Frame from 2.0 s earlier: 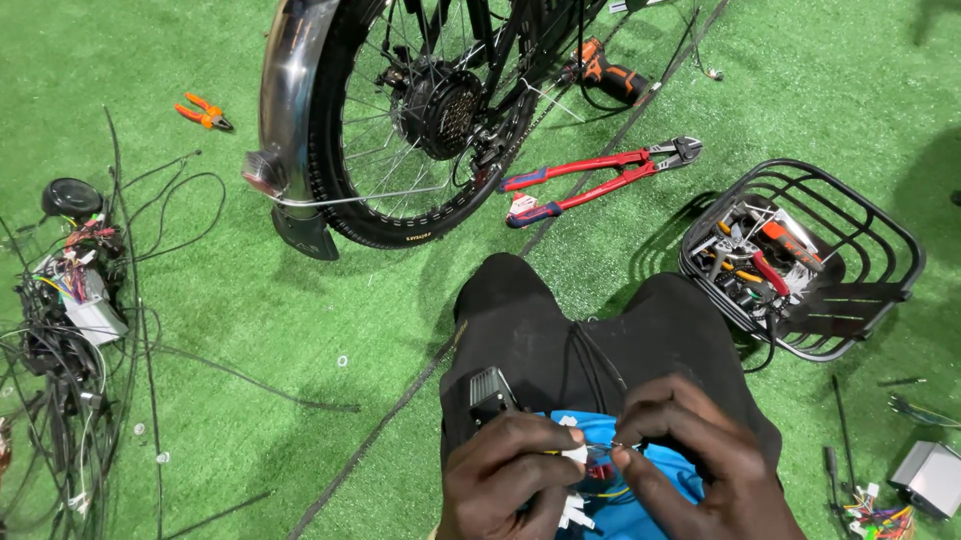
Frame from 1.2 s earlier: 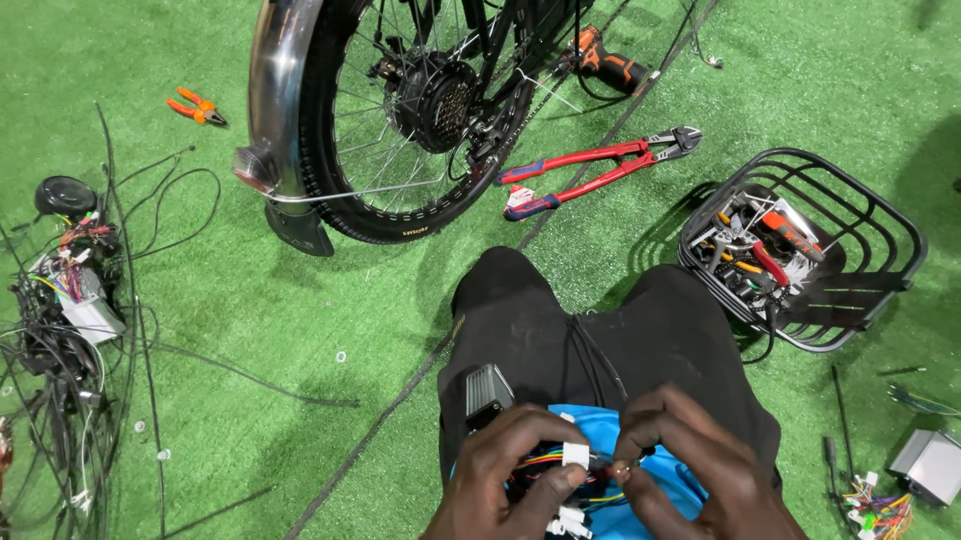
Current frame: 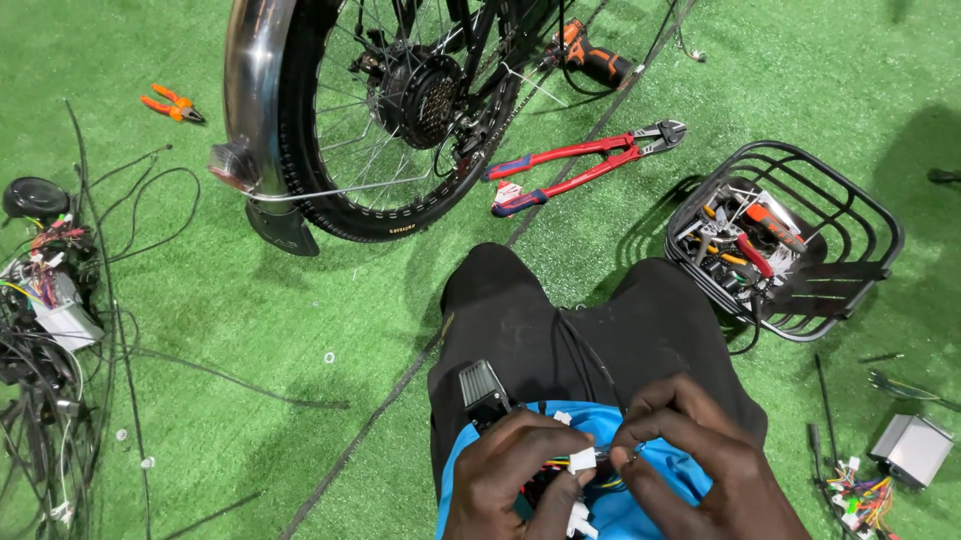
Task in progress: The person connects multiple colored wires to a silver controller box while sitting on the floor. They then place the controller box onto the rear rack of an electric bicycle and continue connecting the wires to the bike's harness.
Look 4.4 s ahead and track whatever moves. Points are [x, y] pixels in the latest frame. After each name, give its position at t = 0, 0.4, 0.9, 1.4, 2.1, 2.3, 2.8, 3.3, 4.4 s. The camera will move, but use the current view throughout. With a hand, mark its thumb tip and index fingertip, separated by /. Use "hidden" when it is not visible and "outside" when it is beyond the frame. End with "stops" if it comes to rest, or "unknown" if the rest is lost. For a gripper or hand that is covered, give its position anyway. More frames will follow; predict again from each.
long black cable: [586, 355] [587, 354] [589, 354] [594, 354] [592, 354] [598, 358] [585, 344] [568, 341] [568, 346]
left hand: [573, 486]/[587, 456] [579, 486]/[579, 473] [598, 482]/[599, 464] [600, 475]/[607, 455] [610, 478]/[611, 459] [606, 478]/[603, 465] [531, 401]/[544, 418] [503, 384]/[523, 403] [524, 408]/[547, 405]
right hand: [627, 470]/[624, 464] [618, 481]/[616, 470] [618, 472]/[621, 467] [634, 478]/[635, 470] [625, 473]/[628, 468] [618, 468]/[620, 467] [604, 422]/[597, 406] [577, 426]/[571, 411] [588, 423]/[570, 404]

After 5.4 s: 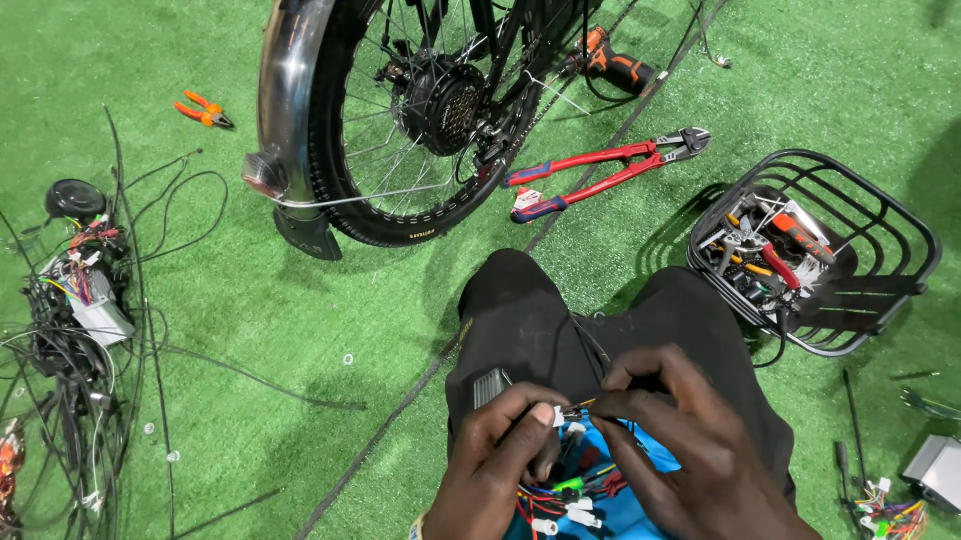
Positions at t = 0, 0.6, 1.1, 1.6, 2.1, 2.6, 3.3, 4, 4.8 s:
left hand: [545, 413]/[570, 420] [569, 441]/[584, 432] [555, 426]/[573, 424] [532, 407]/[551, 408] [535, 409]/[559, 408] [555, 426]/[575, 415] [572, 445]/[583, 433] [572, 449]/[585, 436] [580, 458]/[585, 432]
right hand: [606, 436]/[597, 423] [609, 448]/[603, 438] [632, 426]/[629, 403] [612, 445]/[613, 442] [618, 451]/[597, 436] [614, 433]/[622, 399] [608, 425]/[606, 429] [622, 426]/[606, 426] [609, 430]/[604, 427]

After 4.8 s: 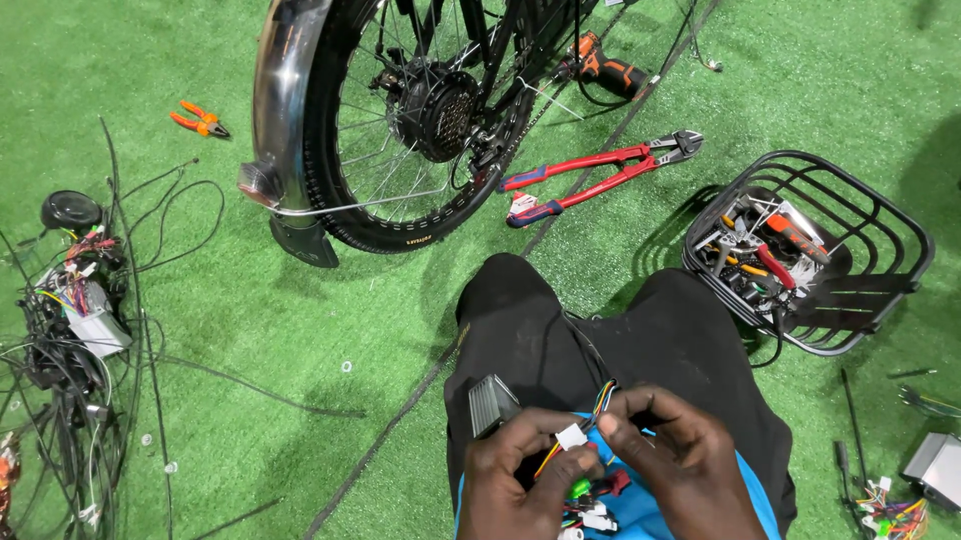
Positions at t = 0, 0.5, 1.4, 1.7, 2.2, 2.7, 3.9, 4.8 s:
left hand: [579, 462]/[584, 436] [573, 452]/[582, 425] [551, 433]/[571, 417] [547, 436]/[567, 414] [543, 433]/[561, 411] [563, 440]/[578, 419] [571, 437]/[580, 419] [575, 446]/[583, 421]
right hand: [608, 434]/[603, 430] [610, 433]/[601, 431] [622, 446]/[606, 433] [625, 437]/[611, 419] [614, 439]/[590, 423] [610, 417]/[598, 411] [617, 426]/[604, 420] [609, 428]/[604, 420]

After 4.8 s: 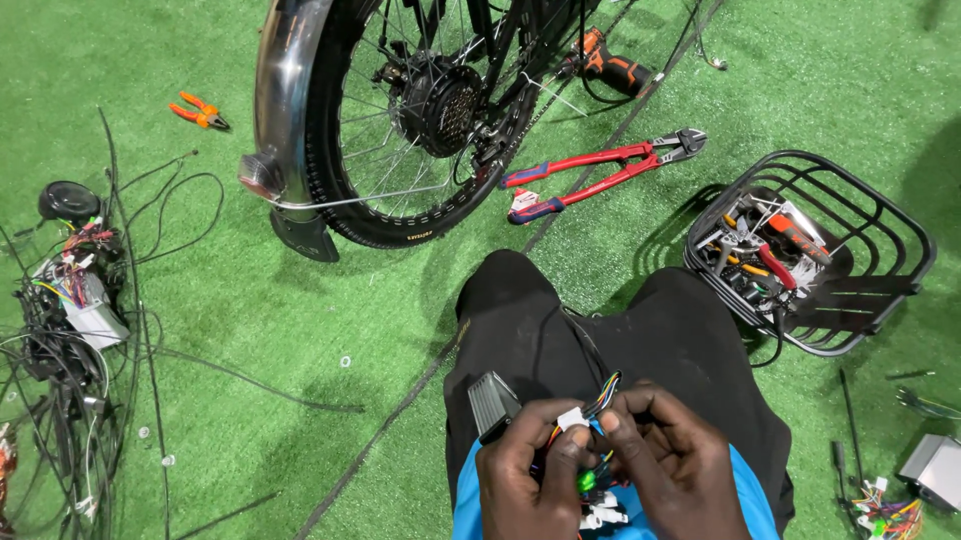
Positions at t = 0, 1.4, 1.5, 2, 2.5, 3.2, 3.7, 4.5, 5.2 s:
silver controller box with colored wires: [494, 403] [523, 407] [519, 402] [524, 408] [528, 415] [529, 422] [536, 430] [531, 437] [519, 426]
long black cable: [589, 342] [577, 336] [578, 334] [567, 331] [567, 333] [569, 334] [572, 335] stops
left hand: [575, 444]/[583, 419] [538, 363]/[553, 342] [526, 356]/[542, 338] [534, 363]/[547, 346] [539, 368]/[552, 356] [539, 374]/[552, 362] [553, 384]/[563, 368] [535, 388]/[550, 369] [525, 388]/[539, 361]
right hand: [609, 427]/[604, 419] [586, 358]/[577, 347] [583, 357]/[571, 346] [577, 358]/[582, 348] [585, 369]/[575, 347] [591, 387]/[589, 375] [591, 392]/[592, 378] [599, 390]/[598, 376] [573, 387]/[571, 353]

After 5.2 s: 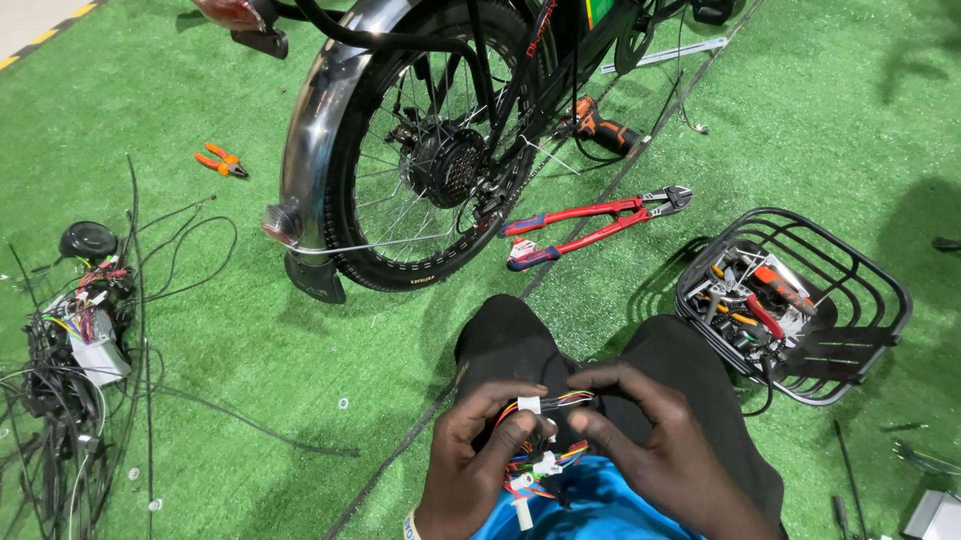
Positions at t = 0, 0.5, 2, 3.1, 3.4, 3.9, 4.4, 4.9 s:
silver controller box with colored wires: [522, 462] [493, 441] [550, 309] [526, 164] [494, 273] [445, 311] [457, 309] [507, 216]
long black cable: [578, 376] [569, 368] [653, 290] [652, 189] [652, 248] [663, 284] [627, 258] [627, 258]
left hand: [529, 423]/[543, 398] [455, 362]/[495, 344] [557, 347]/[546, 264] [531, 194]/[531, 108] [503, 302]/[496, 254] [448, 331]/[434, 299] [459, 331]/[448, 296] [497, 235]/[486, 182]
right hand: [575, 424]/[574, 390] [579, 400]/[563, 367] [622, 292]/[618, 291] [701, 48]/[684, 77] [638, 281]/[643, 285] [643, 402]/[661, 400] [550, 336]/[562, 330] [530, 211]/[528, 207]

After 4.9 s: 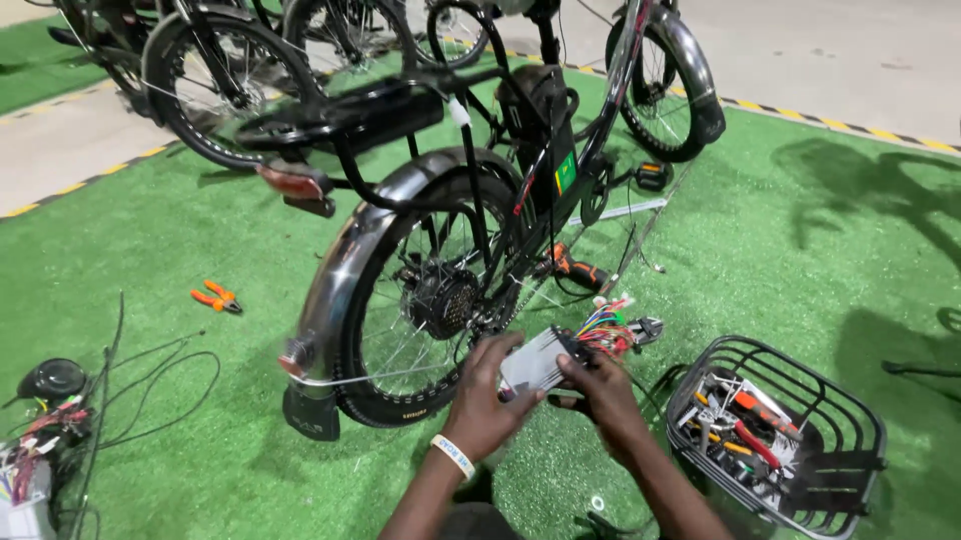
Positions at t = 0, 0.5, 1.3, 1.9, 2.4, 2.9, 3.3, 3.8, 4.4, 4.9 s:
silver controller box with colored wires: [538, 364] [566, 168] outside outside outside outside outside stops
long black cable: [649, 397] [637, 320] [617, 181] [557, 111] [579, 62] [544, 71] [563, 127] [579, 126] [563, 2] [526, 38]
short black lead with white plug: [458, 111] [458, 111] hidden hidden [392, 13] [369, 21] [349, 28] [325, 37] hidden hidden
left hand: [533, 396]/[521, 338] [580, 231]/[556, 179] outside outside outside outside outside outside outside outside
right hand: [564, 364]/[558, 353] [595, 275]/[589, 269] [620, 107]/[674, 97] outside outside outside [568, 6]/[595, 7] [577, 31]/[572, 50] outside [666, 154]/[654, 169]

